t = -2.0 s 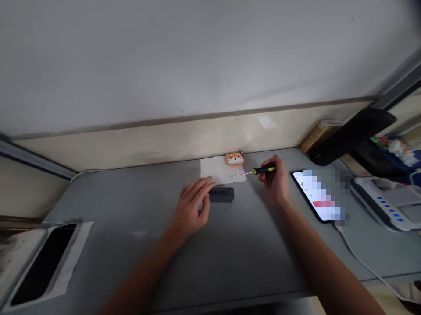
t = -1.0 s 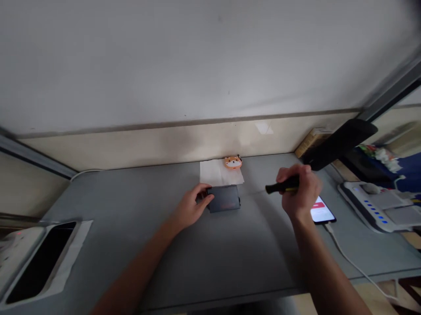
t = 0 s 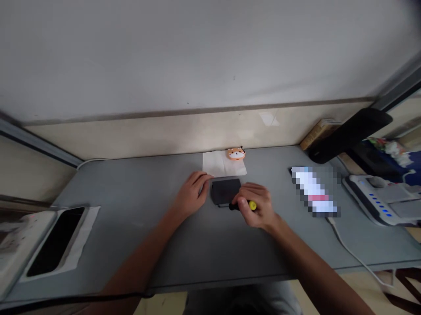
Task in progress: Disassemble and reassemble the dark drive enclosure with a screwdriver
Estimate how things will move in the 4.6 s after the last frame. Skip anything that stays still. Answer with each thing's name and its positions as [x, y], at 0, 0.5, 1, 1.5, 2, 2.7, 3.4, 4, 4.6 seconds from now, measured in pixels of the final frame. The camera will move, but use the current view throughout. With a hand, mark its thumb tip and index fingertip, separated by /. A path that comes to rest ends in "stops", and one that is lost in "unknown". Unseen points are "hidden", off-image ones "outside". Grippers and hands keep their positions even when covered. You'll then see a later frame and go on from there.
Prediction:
black and yellow screwdriver: [242, 206] [244, 204] [242, 205] [250, 200] [264, 181] [275, 171] [250, 184] [252, 194] [254, 188]
dark enclosure cover with red lettering: [226, 191] [226, 191] [227, 191] [228, 191] [228, 192] [229, 191] [214, 199] [214, 198] [216, 196]
left hand: [206, 181]/[214, 179] [210, 191]/[218, 191] [209, 191]/[217, 192] [217, 201]/[221, 196] [216, 180]/[216, 181] [226, 195]/[222, 181] [207, 183]/[220, 185] [210, 180]/[216, 186] [231, 209]/[231, 206]
right hand: [239, 196]/[237, 210] [242, 192]/[236, 206] [238, 196]/[235, 208] [254, 186]/[243, 203] [281, 160]/[263, 177] [294, 155]/[275, 166] [251, 173]/[245, 186] [254, 176]/[248, 196] [260, 169]/[251, 188]

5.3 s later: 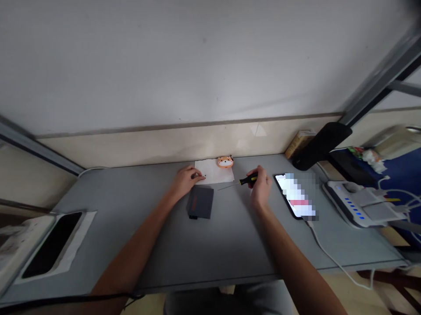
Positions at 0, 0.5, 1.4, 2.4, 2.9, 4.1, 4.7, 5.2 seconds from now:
black and yellow screwdriver: [248, 179] [255, 179] [224, 204] [248, 189] [248, 189] [257, 176] [251, 179] [243, 180]
dark enclosure cover with red lettering: [201, 202] [207, 207] [220, 202] [241, 194] stops
dark enclosure base tray: hidden hidden [203, 206] [220, 199] [214, 198] [210, 199] [211, 200] [208, 197]
green circuit board: hidden hidden hidden [223, 199] [219, 197] [224, 222] stops
left hand: [205, 174]/[201, 177] [206, 200]/[202, 184] [211, 216]/[213, 190] [225, 205]/[228, 185] [221, 203]/[224, 186] [221, 174]/[219, 176] [202, 190]/[204, 191] [196, 190]/[198, 195]
right hand: [259, 164]/[249, 175] [269, 165]/[255, 177] [222, 196]/[218, 207] [248, 176]/[246, 191] [248, 175]/[247, 190] [268, 165]/[258, 172] [261, 167]/[253, 174] [253, 169]/[244, 177]

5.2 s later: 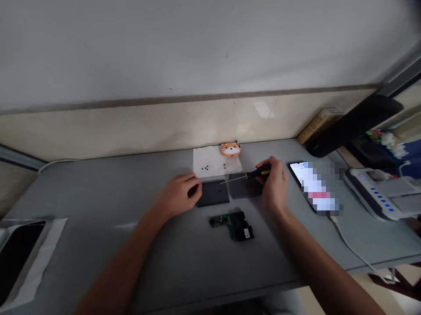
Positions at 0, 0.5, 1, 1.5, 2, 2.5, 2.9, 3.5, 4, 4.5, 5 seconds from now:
black and yellow screwdriver: [257, 172] [254, 172] [252, 172] [268, 166] [260, 167] [262, 162] [264, 163] [276, 163] [258, 164] [255, 166] [274, 170]
left hand: [198, 185]/[200, 191] [232, 218]/[228, 212] [240, 228]/[240, 214] [193, 179]/[193, 185] [194, 183]/[192, 192] [190, 174]/[195, 168] [191, 175]/[197, 169] [197, 180]/[202, 177] [197, 184]/[200, 189] [198, 184]/[201, 189] [196, 178]/[200, 179]
right hand: [271, 158]/[258, 169] [268, 154]/[255, 168] [266, 153]/[252, 167] [286, 148]/[268, 163] [274, 151]/[261, 164] [273, 149]/[260, 161] [272, 152]/[262, 164] [294, 151]/[272, 160] [271, 148]/[258, 163] [269, 148]/[256, 163] [293, 147]/[274, 167]

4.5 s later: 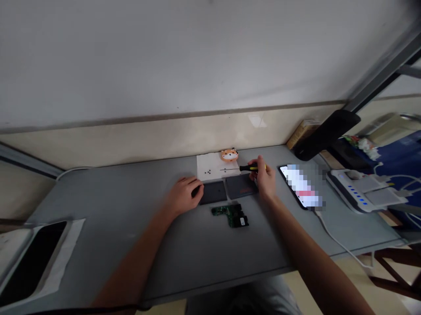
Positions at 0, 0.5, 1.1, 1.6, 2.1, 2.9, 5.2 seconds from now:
black and yellow screwdriver: [248, 168] [263, 171] [255, 186] [244, 177] [246, 177] [253, 175] hidden
left hand: [200, 185]/[202, 190] [198, 180]/[201, 181] [196, 179]/[198, 182] [199, 184]/[203, 183] [199, 186]/[203, 189] [200, 190]/[202, 184] [197, 186]/[200, 186]
right hand: [258, 153]/[249, 166] [276, 151]/[263, 168] [259, 171]/[248, 189] [252, 161]/[242, 175] [259, 157]/[246, 174] [266, 153]/[256, 168] unknown

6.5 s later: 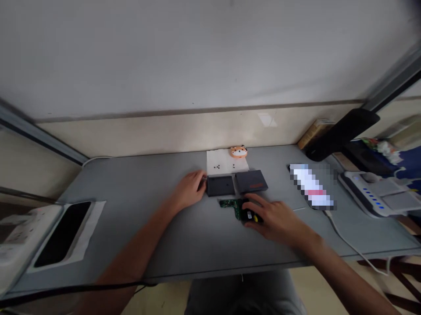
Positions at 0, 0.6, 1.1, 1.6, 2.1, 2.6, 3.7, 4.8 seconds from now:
black and yellow screwdriver: [259, 218] [237, 183] [239, 187] [259, 169] [262, 159] [260, 159] [257, 166] [256, 166]
green circuit board: [239, 208] [222, 182] [224, 185] [227, 185] stops
left hand: [203, 182]/[206, 181] [203, 185]/[206, 183] [206, 182]/[208, 184] [214, 181]/[219, 174] [229, 191]/[233, 175] [230, 193]/[232, 177] [225, 182]/[228, 183] [235, 193]/[230, 176]
right hand: [247, 221]/[243, 209] [230, 190]/[225, 183] [233, 194]/[225, 183] [248, 169]/[240, 161] [262, 146]/[255, 161] [263, 144]/[255, 160] [260, 148]/[253, 166] [249, 159]/[252, 166]

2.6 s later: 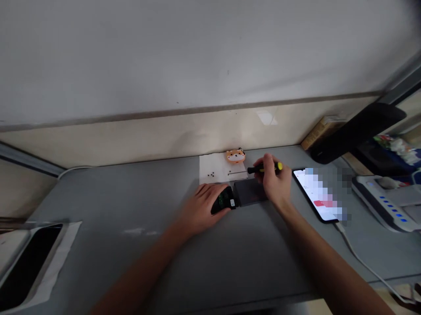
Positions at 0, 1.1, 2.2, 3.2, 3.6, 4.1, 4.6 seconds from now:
black and yellow screwdriver: [260, 169] [256, 178] [256, 180] [249, 182] [238, 192] [238, 188] [241, 190]
left hand: [226, 207]/[228, 187] [220, 196]/[224, 196] [232, 208]/[226, 187] [229, 206]/[228, 189] [229, 207]/[226, 197] stops
right hand: [264, 152]/[255, 169] [260, 156]/[252, 177] [246, 172]/[250, 179] [239, 175]/[243, 182] [227, 185]/[230, 192] [228, 181]/[232, 189] [231, 182]/[234, 190]

